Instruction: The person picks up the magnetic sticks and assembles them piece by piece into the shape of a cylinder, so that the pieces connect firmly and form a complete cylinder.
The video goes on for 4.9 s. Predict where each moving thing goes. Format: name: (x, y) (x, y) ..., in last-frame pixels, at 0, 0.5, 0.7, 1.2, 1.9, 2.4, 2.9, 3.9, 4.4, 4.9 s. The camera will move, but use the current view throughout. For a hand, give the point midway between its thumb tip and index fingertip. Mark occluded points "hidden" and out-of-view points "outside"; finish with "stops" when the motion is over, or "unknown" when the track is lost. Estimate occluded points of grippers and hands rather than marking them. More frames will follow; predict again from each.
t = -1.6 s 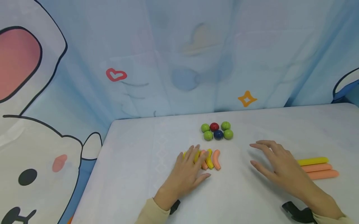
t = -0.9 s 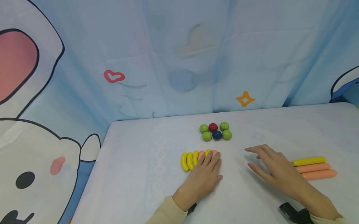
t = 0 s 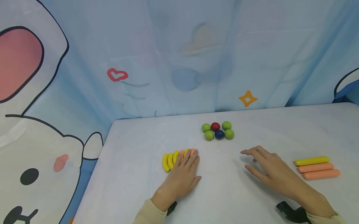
yellow curved magnetic stick: (165, 163) (155, 164) stops
yellow curved magnetic stick: (170, 162) (160, 162) stops
yellow curved magnetic stick: (176, 157) (165, 158) (163, 158) stops
pink curved magnetic stick: (182, 154) (171, 154) (169, 153) (169, 156) (169, 159) stops
yellow curved magnetic stick: (187, 152) (175, 153) (174, 152) hidden hidden (175, 156) stops
pink curved magnetic stick: (193, 152) (182, 152) (180, 152) (180, 158) (189, 155) (195, 159) (195, 158) (203, 157) (205, 156) (208, 156)
green magnetic ball: (209, 135) (209, 135) (209, 135) (209, 135) (208, 140) (204, 149) (213, 154) (217, 155) (218, 156) (221, 156)
left hand: (209, 164) (198, 163) (197, 163) (189, 151) (198, 156) (203, 159) (205, 158) (212, 157) (213, 157) (217, 156)
right hand: (250, 159) (249, 160) (249, 161) (236, 146) (218, 137) (212, 149) (219, 154) (224, 156) (224, 157) (227, 157)

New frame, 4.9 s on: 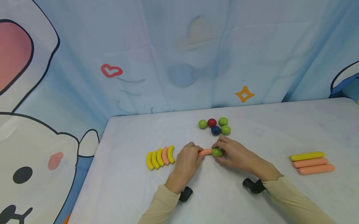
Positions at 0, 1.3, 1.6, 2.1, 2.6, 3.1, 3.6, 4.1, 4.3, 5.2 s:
pink curved magnetic stick: (205, 152) (210, 154) (217, 156) (223, 156) (222, 156) (223, 155) (222, 155) (222, 155) (224, 156) (231, 154)
green magnetic ball: (217, 152) (225, 162) (232, 165) (238, 167) (237, 168) (236, 168) (234, 167) (231, 173) (230, 173) (235, 172)
blue magnetic ball: (216, 131) (216, 131) (216, 131) (218, 134) (206, 147) (206, 153) (209, 153) (211, 150) (212, 150) (220, 148)
left hand: (213, 153) (218, 150) (222, 136) (228, 134) (219, 146) (218, 152) (221, 152) (223, 149) (223, 148) (191, 144)
right hand: (223, 154) (225, 163) (229, 165) (234, 167) (233, 163) (233, 162) (231, 162) (231, 158) (231, 154) (238, 153)

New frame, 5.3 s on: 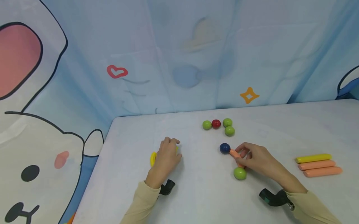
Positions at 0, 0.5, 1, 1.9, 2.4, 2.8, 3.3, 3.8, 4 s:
pink curved magnetic stick: (169, 157) (169, 157) (169, 157) (169, 157) (169, 157) (171, 154) (174, 150) (171, 156) (171, 156)
yellow curved magnetic stick: (177, 149) (186, 155) (205, 152) (206, 153) (210, 150) (233, 145) (243, 145) stops
pink curved magnetic stick: (236, 156) (236, 155) (231, 156) (229, 157) (237, 165) (249, 171) (254, 174) stops
blue magnetic ball: (225, 148) (225, 148) (219, 149) (218, 150) (225, 150) (248, 153) (250, 154) (256, 156) (260, 159)
left hand: (190, 147) (195, 155) (214, 153) (213, 156) (209, 153) (197, 148) (186, 149) (225, 136) (240, 130)
right hand: (244, 155) (244, 155) (236, 154) (227, 150) (229, 152) (251, 152) (250, 150) (257, 157) (260, 159)

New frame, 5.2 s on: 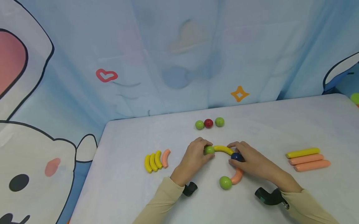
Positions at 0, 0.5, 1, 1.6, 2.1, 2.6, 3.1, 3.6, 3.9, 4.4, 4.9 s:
pink curved magnetic stick: (165, 158) (165, 158) (169, 158) (175, 157) (197, 161) (200, 159) (201, 161) (202, 163) stops
pink curved magnetic stick: (238, 177) (238, 177) (239, 176) (239, 176) (239, 176) (239, 176) (235, 180) (222, 179) (221, 179) (221, 178) (224, 178)
green magnetic ball: (225, 183) (225, 182) (226, 182) (226, 182) (226, 182) (226, 182) (226, 182) (213, 177) stops
left hand: (222, 149) (222, 149) (197, 143) (185, 157) (207, 159) (212, 155) stops
right hand: (236, 153) (236, 153) (238, 154) (237, 153) (237, 154) (239, 153) (234, 182) (221, 177) (217, 177) (217, 177) (221, 172)

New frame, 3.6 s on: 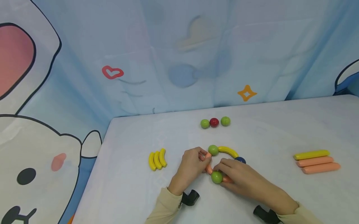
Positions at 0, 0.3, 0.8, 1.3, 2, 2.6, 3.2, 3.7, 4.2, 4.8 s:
pink curved magnetic stick: (207, 163) (207, 163) (207, 163) (207, 164) (208, 170) (208, 178) (212, 180) (212, 181) (216, 182) (216, 182)
yellow curved magnetic stick: (228, 151) (229, 151) (228, 151) (228, 150) (227, 152) (210, 152) (208, 152) (198, 156) stops
pink curved magnetic stick: (227, 180) (226, 179) (226, 179) (229, 179) (234, 179) (232, 170) (231, 162) (222, 157) stops
green magnetic ball: (217, 177) (216, 177) (216, 177) (216, 178) (217, 180) (224, 182) (228, 178) (226, 172) stops
blue magnetic ball: (240, 161) (240, 162) (240, 162) (242, 160) (239, 163) (226, 153) (219, 151) (208, 150) stops
green magnetic ball: (213, 150) (213, 150) (213, 150) (213, 150) (212, 151) (201, 161) (201, 168) (198, 174) stops
yellow straight magnetic stick: (311, 154) (311, 154) (311, 154) (311, 154) (311, 154) (311, 154) (311, 154) (311, 154) (267, 146) (212, 137)
pink straight magnetic stick: (321, 168) (321, 168) (321, 168) (321, 168) (321, 168) (321, 168) (321, 168) (321, 168) (322, 172) (322, 181)
left hand: (218, 156) (218, 155) (218, 155) (218, 156) (224, 150) (212, 160) (216, 156) (209, 161) (214, 167) (217, 168)
right hand: (225, 177) (222, 177) (222, 178) (226, 172) (245, 163) (233, 154) (247, 153) (312, 155) unknown

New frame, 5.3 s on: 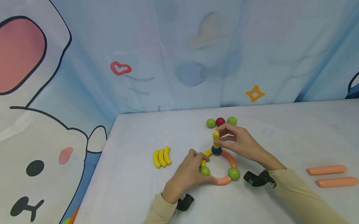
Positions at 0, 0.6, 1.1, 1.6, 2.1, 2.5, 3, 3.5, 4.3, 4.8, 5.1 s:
pink curved magnetic stick: (222, 181) (222, 181) (222, 181) (221, 179) (221, 172) (221, 172) (221, 172) (221, 172) (219, 170) stops
yellow curved magnetic stick: (206, 155) (206, 155) (206, 156) (205, 153) (204, 150) (204, 150) (204, 150) (204, 150) (205, 147) stops
pink curved magnetic stick: (231, 157) (231, 157) (231, 157) (229, 155) (229, 150) (226, 148) (226, 148) (226, 148) (226, 145) stops
green magnetic ball: (234, 174) (234, 174) (234, 174) (232, 170) (232, 164) (232, 164) (232, 164) (232, 164) (232, 163) stops
blue magnetic ball: (217, 151) (217, 151) (217, 151) (214, 149) (214, 144) (214, 143) (214, 143) (214, 143) (214, 142) stops
green magnetic ball: (205, 171) (205, 171) (205, 171) (204, 170) (204, 164) (204, 164) (205, 164) stops
yellow straight magnetic stick: (216, 139) (218, 140) (216, 140) (214, 138) (213, 133) (213, 132) stops
pink straight magnetic stick: (327, 170) (327, 170) (327, 170) (327, 170) (321, 166) (263, 154) (232, 153) (233, 154) (233, 153) stops
pink straight magnetic stick: (337, 182) (337, 182) (337, 182) (337, 182) (337, 182) (337, 182) (337, 182) (337, 182) (337, 182) (316, 177) (248, 187)
left hand: (222, 169) (222, 169) (223, 169) (222, 166) (221, 161) (221, 161) (221, 160) (221, 161) (217, 161) stops
right hand: (224, 138) (227, 138) (229, 136) (310, 155) (322, 164) (269, 156) (239, 154) (239, 155) (326, 174) (314, 174) (254, 179)

